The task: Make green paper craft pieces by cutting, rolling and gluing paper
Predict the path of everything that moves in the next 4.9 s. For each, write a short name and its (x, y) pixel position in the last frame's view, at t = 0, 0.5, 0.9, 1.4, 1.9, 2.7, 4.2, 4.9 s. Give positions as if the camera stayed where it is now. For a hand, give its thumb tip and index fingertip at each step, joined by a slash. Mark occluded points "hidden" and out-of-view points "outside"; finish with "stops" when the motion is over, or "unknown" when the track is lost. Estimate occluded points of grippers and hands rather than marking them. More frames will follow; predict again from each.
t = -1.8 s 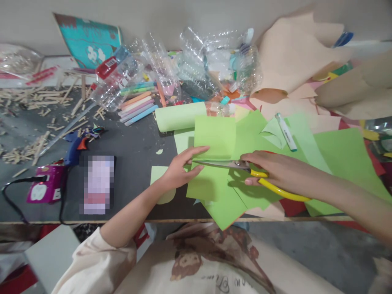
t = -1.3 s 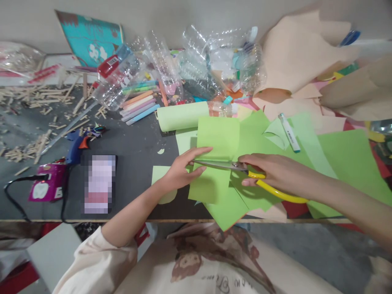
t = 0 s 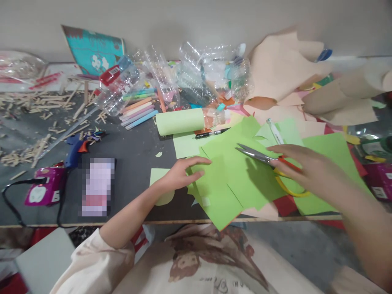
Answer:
green paper piece for a thin tube: (208, 162) (197, 155) (198, 163) (196, 162) (199, 164) (199, 164) (202, 166) (202, 171)
left hand: (204, 172)/(210, 165) (191, 149)/(184, 142) (197, 154)/(192, 153) (192, 151)/(194, 151) (186, 150)/(191, 149) (198, 156)/(197, 153) (196, 154)/(196, 153) (202, 160)/(201, 161)
right hand: (269, 160)/(262, 153) (203, 154)/(203, 150) (202, 153)/(200, 150) (204, 153)/(200, 152) (209, 152)/(203, 150) (202, 156)/(201, 153) (208, 155)/(208, 154) (203, 161)/(201, 162)

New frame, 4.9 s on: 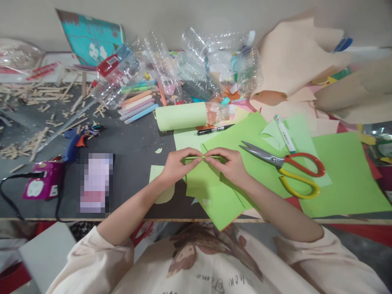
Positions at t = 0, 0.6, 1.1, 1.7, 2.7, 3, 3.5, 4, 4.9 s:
left hand: (204, 158)/(203, 159) (199, 152)/(196, 152) (197, 151)/(197, 148) (197, 151)/(197, 150) (199, 154)/(200, 155) (199, 154)/(201, 154) (201, 154)/(201, 151) (199, 154)/(199, 153) (202, 155)/(204, 153)
right hand: (204, 159)/(202, 160) (209, 153)/(208, 153) (212, 151)/(210, 150) (212, 152)/(211, 152) (206, 156)/(205, 155) stops

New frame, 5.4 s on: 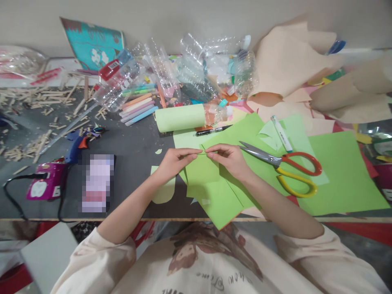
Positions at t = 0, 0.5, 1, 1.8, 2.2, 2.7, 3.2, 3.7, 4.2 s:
left hand: (198, 156)/(203, 153) (199, 159)/(203, 155) (199, 157)/(201, 156) (200, 156)/(200, 157) (200, 154)/(199, 154) (198, 154)/(199, 154) (199, 156)/(198, 160) stops

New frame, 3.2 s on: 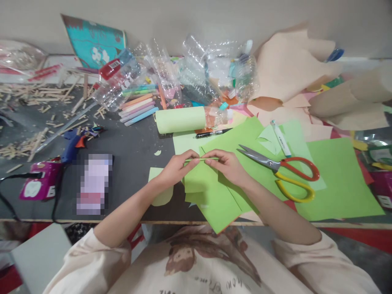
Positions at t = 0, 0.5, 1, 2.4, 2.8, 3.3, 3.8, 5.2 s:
green paper piece for a thin tube: (202, 172) (202, 168) (204, 168) (202, 164) stops

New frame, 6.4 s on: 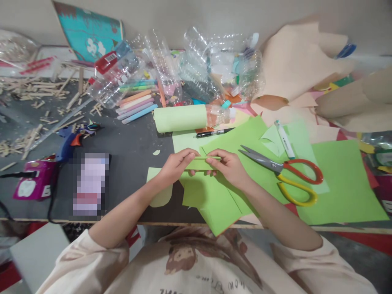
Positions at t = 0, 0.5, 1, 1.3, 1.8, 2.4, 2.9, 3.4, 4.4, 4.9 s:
green paper piece for a thin tube: (201, 163) (202, 163) (203, 164) (202, 164) (201, 158) (200, 167) (208, 159) (213, 151) (215, 149) (214, 152)
blue hot glue gun: (70, 138) (70, 138) (70, 138) (70, 138) (70, 138) (70, 138) (70, 138) (71, 136) (173, 153) (175, 154)
left hand: (198, 154)/(198, 160) (203, 160)/(199, 163) (203, 162)/(201, 162) (201, 161)/(200, 164) (201, 158)/(196, 158) (195, 167)/(199, 168) (103, 135)/(98, 132) (81, 138)/(70, 145) (167, 157)/(161, 151) (166, 159)/(164, 154)
right hand: (204, 161)/(205, 163) (204, 162)/(206, 162) (204, 161)/(207, 165) (204, 162)/(207, 166) (205, 160)/(206, 163) (201, 170)/(197, 173) (205, 167)/(209, 164) (212, 157)/(214, 149) (214, 153)/(219, 146) (212, 154)/(218, 147)

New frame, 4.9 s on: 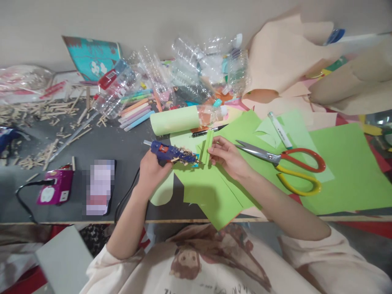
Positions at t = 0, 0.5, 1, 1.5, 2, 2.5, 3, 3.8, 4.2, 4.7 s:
green paper piece for a thin tube: (208, 149) (207, 149) (205, 153) (201, 159) (199, 163) (202, 162) (202, 158) (206, 149) stops
blue hot glue gun: (170, 153) (170, 152) (169, 152) (163, 148) (159, 146) (134, 139) (120, 142) (91, 147) stops
left hand: (166, 161)/(164, 156) (167, 159)/(163, 156) (165, 159)/(162, 155) (161, 156)/(158, 154) (158, 155)/(154, 151) (142, 152)/(129, 145) unknown
right hand: (205, 151)/(212, 144) (204, 151)/(212, 145) (202, 156)/(208, 149) (199, 162)/(204, 156) (196, 169)/(202, 162) (201, 168)/(205, 159) (201, 165)/(205, 156) (203, 152)/(208, 147) stops

